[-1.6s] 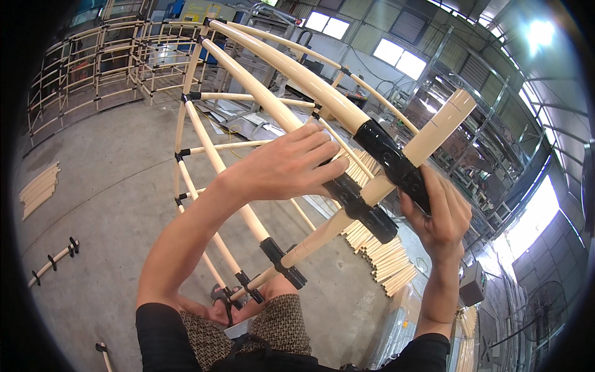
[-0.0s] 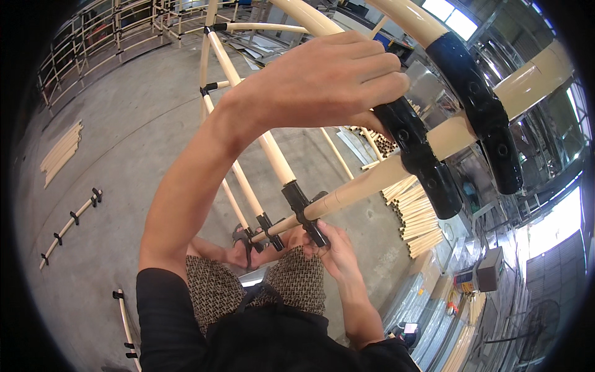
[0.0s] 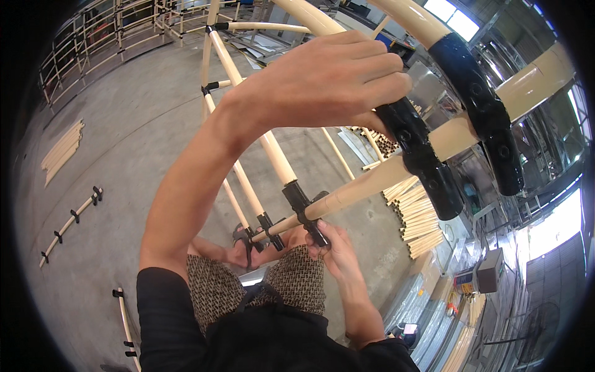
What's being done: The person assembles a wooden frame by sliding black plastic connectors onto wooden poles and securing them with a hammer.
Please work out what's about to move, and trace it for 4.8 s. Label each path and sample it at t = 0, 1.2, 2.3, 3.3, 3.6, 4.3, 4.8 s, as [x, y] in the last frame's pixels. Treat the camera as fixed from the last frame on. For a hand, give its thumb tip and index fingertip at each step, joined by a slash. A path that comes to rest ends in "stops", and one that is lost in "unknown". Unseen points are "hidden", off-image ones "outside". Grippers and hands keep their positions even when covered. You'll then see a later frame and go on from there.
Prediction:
black plastic cross connector: [306, 214] [314, 210] [329, 229] [327, 216] [324, 214] [306, 207] [303, 204]
black plastic cross connector: [421, 159] [431, 153] [428, 172] [427, 167] [425, 164] [423, 160] [421, 155]
black plastic cross connector: [485, 113] [485, 113] [467, 119] [477, 119] [477, 116] [477, 110] [477, 110]
wooden pole with marked end: [390, 174] [389, 173] [378, 176] [379, 178] [380, 178] [383, 176] [387, 175]
left hand: [370, 121]/[401, 89] [383, 121]/[413, 88] [406, 144]/[439, 111] [397, 126]/[421, 112] [397, 132]/[436, 111] [411, 126]/[432, 108] [392, 121]/[427, 92]
right hand: [325, 219]/[308, 228] [326, 223]/[309, 224] [319, 222]/[308, 231] [336, 214]/[321, 223] [333, 212]/[320, 221] stops

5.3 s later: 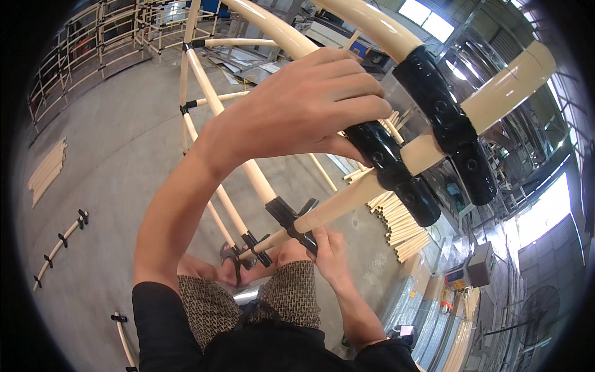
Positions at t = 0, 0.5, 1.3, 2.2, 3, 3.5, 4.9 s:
black plastic cross connector: [451, 126] [451, 126] [451, 126] [451, 126] [451, 126] [448, 133] [455, 138]
wooden pole with marked end: [363, 191] [356, 190] [351, 190] [363, 192] [354, 190] [347, 193] [341, 195]
left hand: [351, 148]/[380, 114] [340, 137]/[370, 107] [338, 128]/[374, 113] [348, 130]/[372, 109] [344, 138]/[373, 109] [345, 137]/[394, 106] [362, 159]/[407, 118]
right hand: [317, 225]/[307, 241] [314, 223]/[305, 240] [310, 223]/[300, 237] [316, 225]/[301, 234] [311, 229]/[297, 234] [305, 231]/[292, 234] [302, 228]/[290, 232]

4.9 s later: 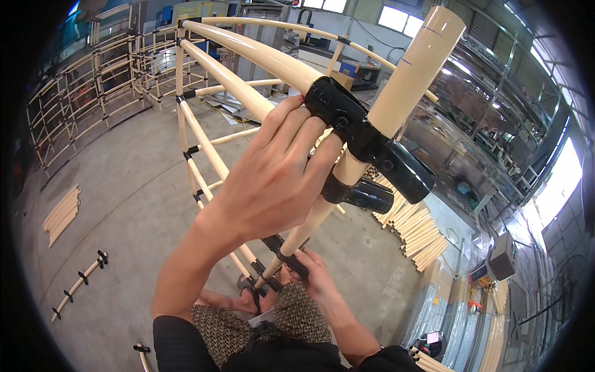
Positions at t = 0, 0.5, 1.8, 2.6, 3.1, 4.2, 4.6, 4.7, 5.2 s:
black plastic cross connector: [344, 191] [348, 192] [352, 192] [348, 195] [338, 192] [327, 182] [321, 181] [324, 181] [332, 179]
black plastic cross connector: [368, 139] [367, 142] [377, 129] [372, 136] [370, 133] [352, 120] [370, 119] stops
wooden pole with marked end: [318, 212] [319, 214] [313, 215] [310, 215] [311, 213] [303, 205] [305, 207] [307, 207] [312, 205]
left hand: [313, 178]/[337, 134] [326, 189]/[340, 157] [325, 170]/[367, 156] [314, 178]/[356, 166] [312, 169]/[359, 161] [297, 161]/[343, 151] [280, 173]/[302, 125] [282, 175]/[306, 131] [290, 175]/[305, 145]

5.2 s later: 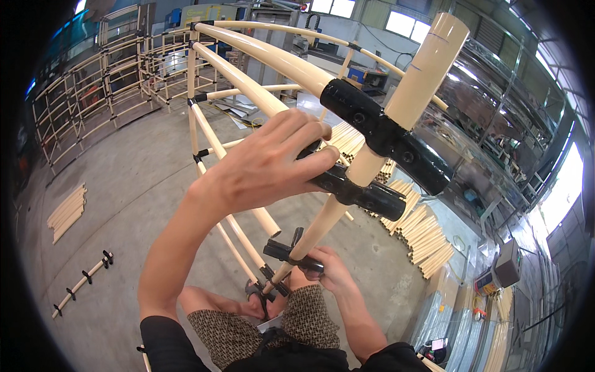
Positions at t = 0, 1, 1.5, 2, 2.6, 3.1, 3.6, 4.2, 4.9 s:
wooden pole with marked end: [329, 214] [337, 213] [337, 214] [338, 215] [335, 215] [331, 216] [338, 216] [348, 217] [345, 221]
left hand: [310, 185]/[329, 156] [318, 184]/[340, 151] [313, 184]/[342, 152] [318, 188]/[345, 158] [304, 171]/[325, 143] [306, 171]/[320, 135] [313, 171]/[323, 134] [310, 161]/[317, 135] [309, 159]/[320, 134]

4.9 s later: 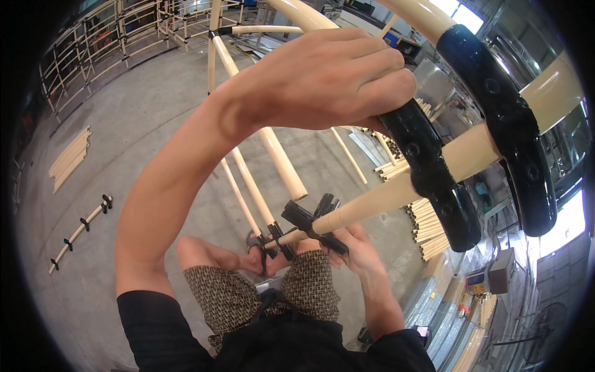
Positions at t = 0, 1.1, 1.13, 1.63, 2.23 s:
black plastic cross connector: [431, 177] [440, 182] [440, 182] [445, 188] [448, 189]
left hand: [370, 113]/[400, 85] [383, 117]/[409, 94] [388, 115]/[414, 95] [403, 144]/[424, 128] [406, 138]/[426, 122]

